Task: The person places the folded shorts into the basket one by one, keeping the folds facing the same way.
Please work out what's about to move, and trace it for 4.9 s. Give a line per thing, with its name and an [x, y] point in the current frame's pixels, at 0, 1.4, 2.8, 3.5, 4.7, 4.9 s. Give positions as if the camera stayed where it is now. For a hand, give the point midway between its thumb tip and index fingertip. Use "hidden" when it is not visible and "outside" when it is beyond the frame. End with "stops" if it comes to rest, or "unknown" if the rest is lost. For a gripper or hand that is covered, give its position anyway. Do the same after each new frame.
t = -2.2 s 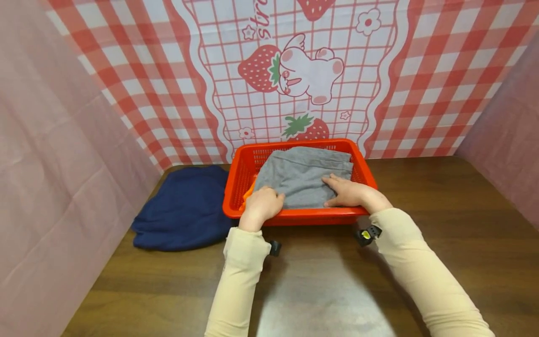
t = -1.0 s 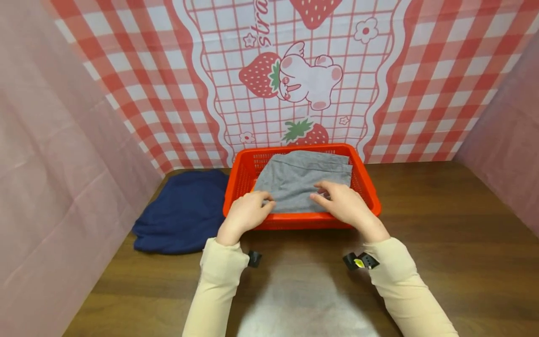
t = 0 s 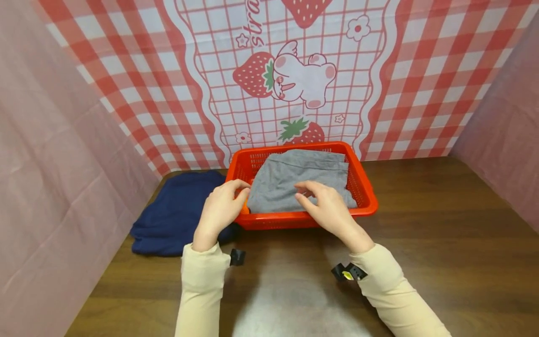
left hand: [256, 188] [218, 187] [188, 198] [173, 213] [168, 231] [168, 234]
right hand: [299, 192] [269, 219] [242, 243] [233, 244] [226, 244] [225, 250]

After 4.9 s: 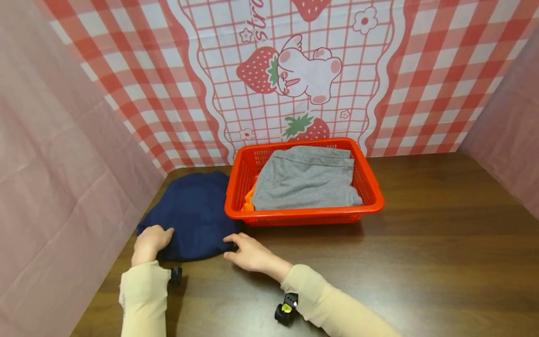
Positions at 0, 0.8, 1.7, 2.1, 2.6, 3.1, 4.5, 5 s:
folded navy blue shorts: [191, 216] [190, 232] [194, 231] [196, 233] [197, 234] [197, 234] [192, 238] [192, 239]
left hand: [173, 231] [172, 235] [163, 229] [168, 227] [174, 231] [175, 229] [175, 219] [176, 214]
right hand: [230, 247] [231, 263] [242, 240] [242, 241] [236, 248] [239, 243] [228, 236] [230, 238]

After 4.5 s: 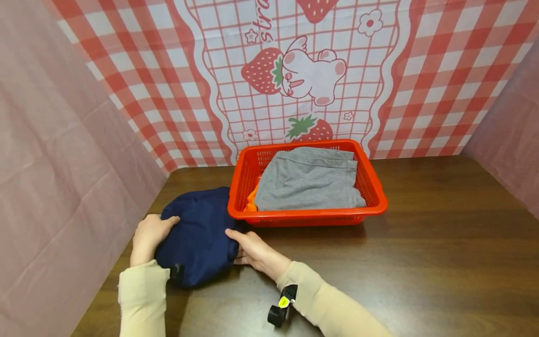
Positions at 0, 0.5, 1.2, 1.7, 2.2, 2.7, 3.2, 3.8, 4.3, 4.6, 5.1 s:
folded navy blue shorts: [198, 237] [197, 238] [196, 242] [193, 244] [189, 244] [183, 247] [177, 251] [176, 247] [177, 242] [176, 240] [181, 234]
left hand: [178, 218] [180, 214] [176, 213] [171, 211] [170, 209] [160, 207] [151, 208] [147, 207] [146, 204] [143, 205] [147, 200]
right hand: [231, 236] [233, 238] [227, 234] [229, 233] [226, 237] [217, 236] [212, 238] [213, 232] [215, 225] [216, 223] [222, 216]

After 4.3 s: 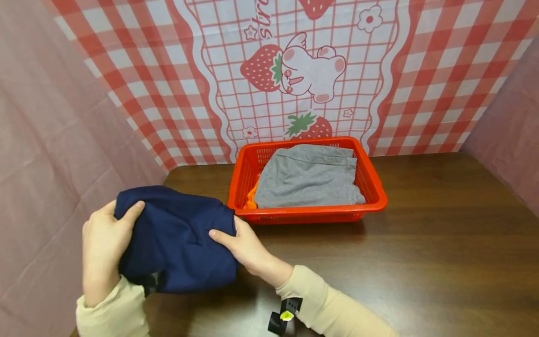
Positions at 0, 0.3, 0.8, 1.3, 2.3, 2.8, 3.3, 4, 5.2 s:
folded navy blue shorts: [177, 240] [176, 237] [181, 232] [187, 227] [210, 210] [227, 204] [244, 202] [266, 196] [286, 183]
left hand: [145, 202] [143, 202] [147, 198] [152, 195] [173, 184] [192, 180] [208, 177] [227, 173] [249, 159]
right hand: [215, 223] [216, 220] [222, 213] [227, 208] [253, 189] [269, 182] [287, 179] [309, 171] [326, 159]

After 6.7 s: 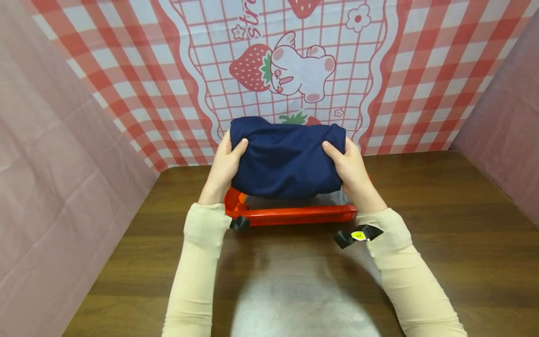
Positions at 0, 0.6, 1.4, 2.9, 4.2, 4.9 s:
folded navy blue shorts: [287, 160] [292, 151] [291, 170] [292, 173] [288, 173] [287, 172]
left hand: [252, 131] [262, 126] [261, 149] [269, 163] [281, 182] [280, 192]
right hand: [327, 139] [330, 134] [328, 150] [332, 159] [316, 179] [312, 192]

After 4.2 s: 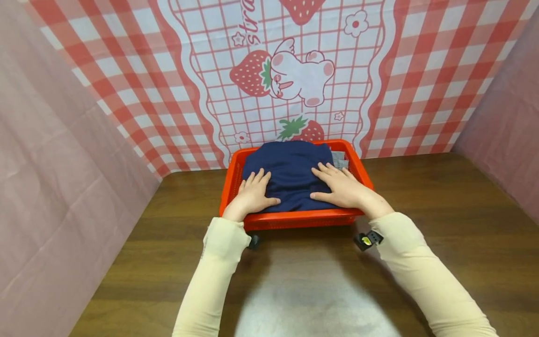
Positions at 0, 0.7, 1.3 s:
right hand: [316, 182] [313, 195] [314, 193]

